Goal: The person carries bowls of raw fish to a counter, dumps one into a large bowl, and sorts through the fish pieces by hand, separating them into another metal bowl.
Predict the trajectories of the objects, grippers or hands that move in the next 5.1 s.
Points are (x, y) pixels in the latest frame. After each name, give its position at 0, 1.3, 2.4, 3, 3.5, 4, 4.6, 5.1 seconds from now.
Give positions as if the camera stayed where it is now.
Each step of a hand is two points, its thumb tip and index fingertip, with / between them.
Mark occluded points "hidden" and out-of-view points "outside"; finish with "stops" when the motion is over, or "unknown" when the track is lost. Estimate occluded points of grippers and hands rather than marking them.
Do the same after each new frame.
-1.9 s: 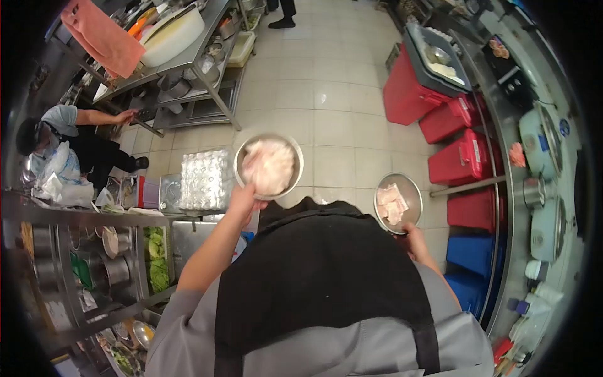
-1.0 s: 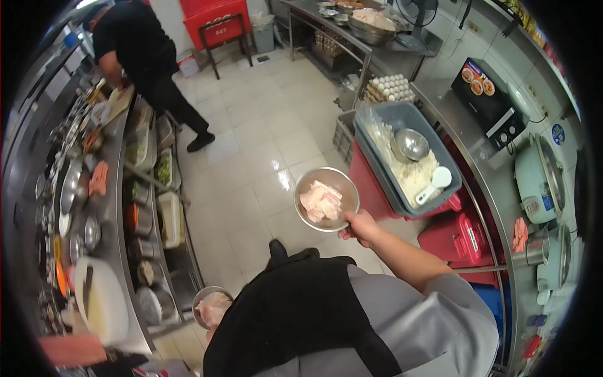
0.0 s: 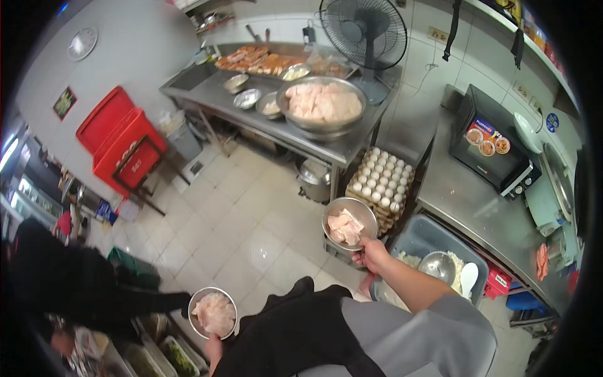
small steel bowl: (213, 314) (317, 67) (317, 54) (267, 68) (268, 80) (261, 79) stops
steel bowl with fish slices: (350, 223) (376, 192) (362, 184) (362, 187) (356, 119) (260, 97) (253, 102) (256, 102)
heap of raw fish pieces: (214, 314) (319, 83) (331, 92) (331, 92) (331, 92) (331, 92) (331, 92) hidden
left hand: (216, 331)/(219, 332) (299, 70)/(303, 57) (305, 57)/(309, 42) (257, 72)/(260, 76) (259, 78)/(257, 80) (249, 91)/(261, 97) (241, 97)/(250, 101) (244, 98)/(252, 102)
right hand: (360, 243)/(353, 246) (371, 205)/(365, 207) (348, 197)/(345, 194) (352, 199)/(348, 199) (343, 130)/(344, 133) (277, 87)/(283, 91) (290, 92)/(293, 90) (303, 92)/(303, 88)

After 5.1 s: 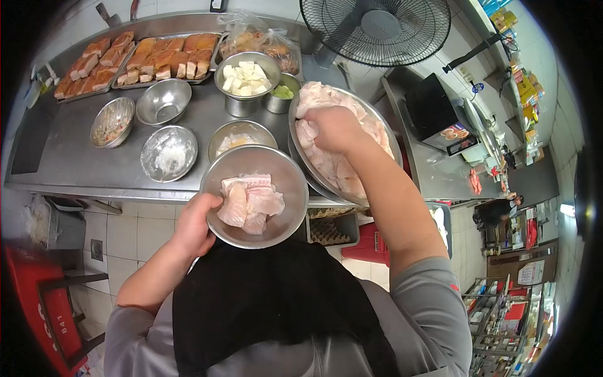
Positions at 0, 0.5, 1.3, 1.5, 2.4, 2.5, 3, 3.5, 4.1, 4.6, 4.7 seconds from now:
steel bowl with fish slices: (254, 196) (250, 201) (262, 183) (266, 185) (258, 193) (260, 194) (272, 199) stops
large raw fish fillet: hidden (353, 118) (352, 118) (343, 134) (346, 128) stops
thin raw fish slice: hidden hidden hidden hidden (381, 158) (384, 152) (405, 124) (387, 158) (291, 196) stops
left hand: (215, 197)/(230, 192) (211, 202)/(224, 195) (224, 180)/(236, 178) (229, 180)/(242, 178) (219, 190)/(232, 186) (222, 191)/(236, 186) (233, 195)/(249, 188) (236, 198)/(249, 196) (240, 198)/(252, 196) stops
right hand: (322, 135)/(311, 123) (327, 138)/(314, 117) (364, 106)/(366, 95) (362, 123)/(369, 112) (388, 147)/(378, 142) (395, 140)/(385, 135) (424, 114)/(413, 106) (392, 155)/(388, 144) (370, 170)/(365, 157) (386, 169)/(380, 159) (388, 168)/(381, 157)

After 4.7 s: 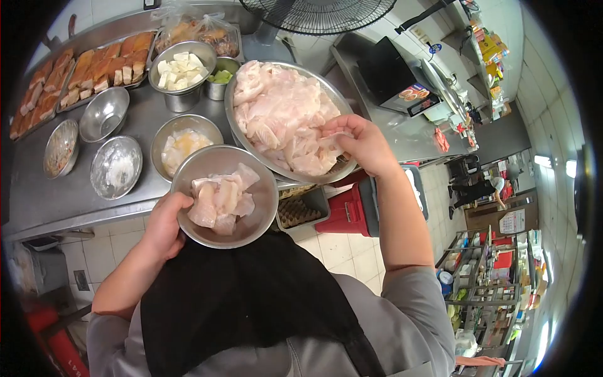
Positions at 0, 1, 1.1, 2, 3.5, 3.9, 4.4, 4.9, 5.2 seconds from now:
steel bowl with fish slices: (224, 197) (227, 197) (227, 196) (207, 194) (184, 261) (182, 268) (189, 266) (192, 263) (209, 234)
thin raw fish slice: (239, 186) (242, 186) (243, 184) (225, 178) (188, 250) (185, 257) (194, 255) (200, 245) (217, 214)
small raw fish scrap: hidden hidden hidden hidden hidden hidden (245, 239) (300, 208) (343, 90)
left hand: (186, 198)/(201, 193) (190, 197)/(204, 191) (190, 197)/(204, 191) (167, 191)/(184, 185) (176, 271)/(177, 271) (176, 277)/(175, 277) (177, 275)/(178, 271) (175, 276)/(173, 266) (193, 257)/(190, 250)
right hand: (338, 141)/(329, 130) (349, 139)/(346, 143) (343, 146)/(344, 145) (347, 194)/(349, 199) (250, 238)/(250, 231) (241, 233)/(241, 227) (245, 240)/(245, 238) (306, 211)/(301, 206) (353, 100)/(350, 93)

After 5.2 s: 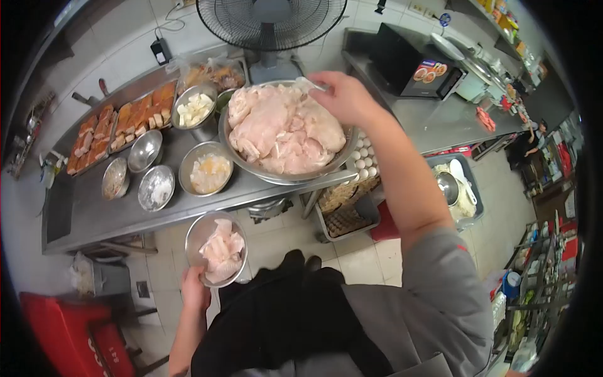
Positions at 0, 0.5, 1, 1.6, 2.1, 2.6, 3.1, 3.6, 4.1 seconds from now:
steel bowl with fish slices: (216, 249) (239, 228) (238, 210) (238, 209) (239, 212) stops
thin raw fish slice: (223, 231) (248, 208) (248, 190) hidden hidden hidden hidden hidden hidden
raw fish slice: hidden (291, 164) (307, 134) (246, 203) (248, 207) (254, 207) (252, 208) (253, 208) hidden
raw fish slice: hidden hidden hidden hidden hidden hidden (302, 149) (301, 133) (245, 196)
left hand: (198, 267)/(199, 262) (214, 242)/(214, 239) (211, 223)/(216, 214) (209, 221)/(216, 209) (211, 225)/(218, 214) (215, 224)/(222, 213) stops
right hand: (319, 93)/(318, 86) (296, 169)/(288, 160) (308, 137)/(296, 137) (294, 159)/(294, 153) (307, 154)/(304, 151) (297, 121)/(291, 115) (303, 153)/(303, 142) (309, 136)/(306, 145) (301, 155)/(301, 143)

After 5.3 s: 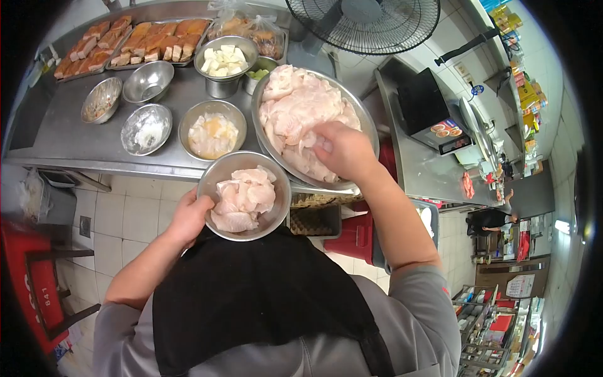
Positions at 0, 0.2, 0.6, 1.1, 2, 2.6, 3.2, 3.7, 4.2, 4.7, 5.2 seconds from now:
raw fish slice: hidden hidden hidden hidden hidden hidden hidden hidden hidden (309, 143) (327, 137)
right hand: (320, 149)/(321, 134) (311, 149)/(318, 133) (323, 141)/(321, 128) (309, 170)/(302, 153) (337, 142)/(337, 149) (315, 164)/(306, 147) (287, 148)/(282, 142) (311, 152)/(296, 137) (344, 144)/(334, 134) (308, 151)/(300, 143) (331, 139)/(327, 143)

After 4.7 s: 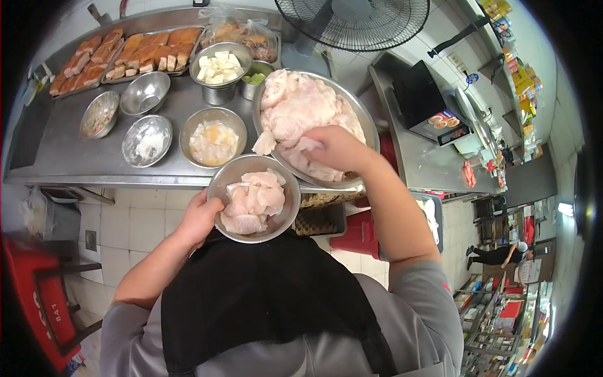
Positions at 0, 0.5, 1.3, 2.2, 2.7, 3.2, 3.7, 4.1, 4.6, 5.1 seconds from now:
steel bowl with fish slices: (253, 199) (251, 198) (250, 199) (252, 197) (255, 199) (252, 199) (255, 203) (254, 204) (245, 201) (241, 198)
large raw fish fillet: (301, 110) (301, 110) (301, 110) (301, 110) (301, 110) (301, 110) (301, 110) (296, 118) (296, 111) (331, 94)
raw fish slice: (309, 144) (326, 137) (253, 188) (256, 188) (259, 190) (256, 190) (260, 193) (259, 193) (249, 191) (245, 187)
left hand: (220, 204)/(229, 192) (218, 205)/(227, 194) (218, 206)/(226, 195) (219, 205)/(228, 192) (222, 205)/(231, 196) (219, 208)/(228, 194) (222, 210)/(231, 196) (221, 211)/(231, 198) (212, 211)/(221, 199) (208, 210)/(216, 197)
right hand: (308, 153)/(301, 145) (330, 140)/(327, 144) (341, 161)/(333, 154) (349, 151)/(342, 147) (303, 167)/(292, 155) (324, 149)/(321, 148) (334, 159)/(326, 149) (318, 134)/(301, 101) (315, 115)/(306, 93) (347, 110)/(348, 93)

